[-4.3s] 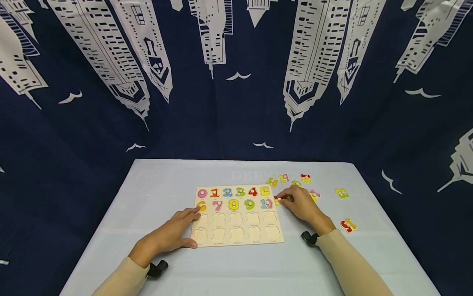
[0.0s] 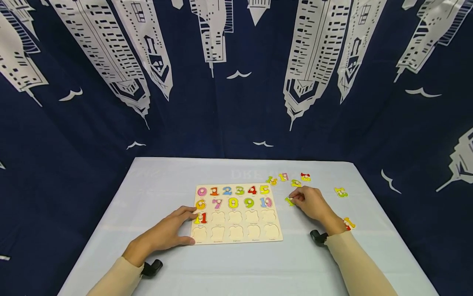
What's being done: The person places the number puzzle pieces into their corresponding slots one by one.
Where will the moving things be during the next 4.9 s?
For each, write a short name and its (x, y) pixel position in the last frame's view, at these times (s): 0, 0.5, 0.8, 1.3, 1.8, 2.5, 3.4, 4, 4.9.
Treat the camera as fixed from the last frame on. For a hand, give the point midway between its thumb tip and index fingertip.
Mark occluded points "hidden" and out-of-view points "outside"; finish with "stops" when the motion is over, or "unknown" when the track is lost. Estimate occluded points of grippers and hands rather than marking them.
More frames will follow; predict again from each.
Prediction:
green and blue number 12 puzzle piece: (290, 200) (290, 199) (278, 200) (240, 211) (219, 218) stops
right hand: (296, 200) (295, 198) (283, 199) (245, 210) (225, 217) (223, 217) (267, 200) (314, 187) (348, 194)

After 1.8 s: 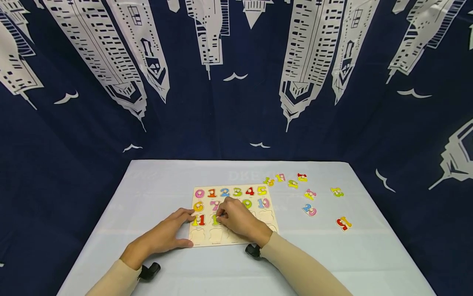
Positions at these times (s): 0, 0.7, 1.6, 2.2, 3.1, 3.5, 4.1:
yellow and green number 13 puzzle piece: (338, 192) (338, 192) (338, 192) (337, 193) (337, 193) (331, 193) (307, 192)
right hand: (222, 218) (221, 219) (265, 201) (310, 188) (344, 193) (335, 191) (312, 190)

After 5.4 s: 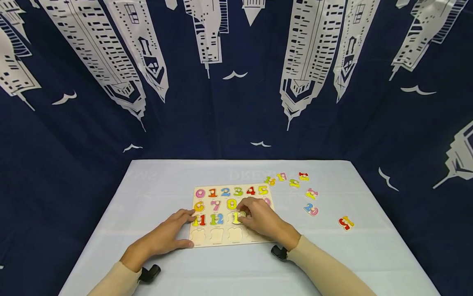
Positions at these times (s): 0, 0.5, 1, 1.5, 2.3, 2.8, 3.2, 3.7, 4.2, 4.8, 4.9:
pink and yellow number 14 puzzle piece: (312, 193) (312, 193) (312, 193) (312, 193) (312, 193) (312, 193) (310, 194) (310, 195) (298, 195) (258, 216) (254, 217)
right hand: (243, 215) (238, 217) (236, 221) (239, 221) (279, 212) (315, 194) (315, 194) (315, 194) (302, 195) (264, 214) (260, 215)

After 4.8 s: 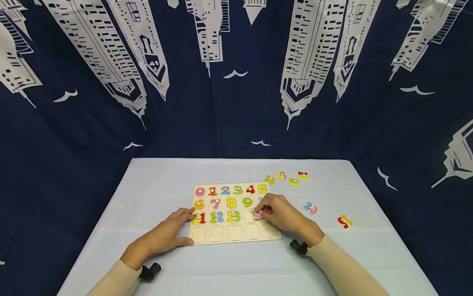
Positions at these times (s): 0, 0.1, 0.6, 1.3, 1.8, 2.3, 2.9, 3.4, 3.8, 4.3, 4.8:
orange and red number 15 puzzle piece: (345, 221) (345, 221) (345, 221) (345, 221) (345, 221) (345, 221) (344, 219) (328, 211) (299, 209) (271, 214) (266, 215)
right hand: (264, 213) (260, 214) (254, 215) (264, 216) (296, 210) (345, 219) (349, 221) (333, 213) (305, 210) (277, 214) (272, 214)

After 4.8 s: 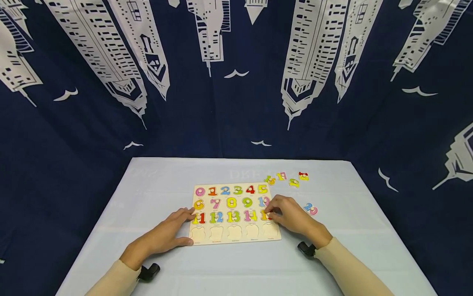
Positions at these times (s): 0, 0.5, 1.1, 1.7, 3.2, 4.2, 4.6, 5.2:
green and orange number 16 puzzle piece: (271, 179) (271, 179) (271, 179) (269, 181) (243, 195) (196, 236) stops
right hand: (272, 215) (271, 215) (276, 192) (275, 181) (248, 196) (202, 235) (202, 235) (209, 230)

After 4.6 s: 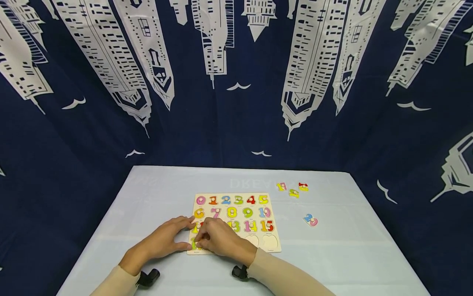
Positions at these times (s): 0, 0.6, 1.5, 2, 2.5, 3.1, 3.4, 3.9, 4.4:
yellow and pink number 17 puzzle piece: (282, 187) (282, 187) (282, 187) (282, 187) (280, 187) (278, 187) (273, 190) (254, 201) (229, 227)
right hand: (202, 243) (209, 238) (266, 191) (284, 184) (286, 186) (285, 186) (279, 189) (261, 201) (235, 227)

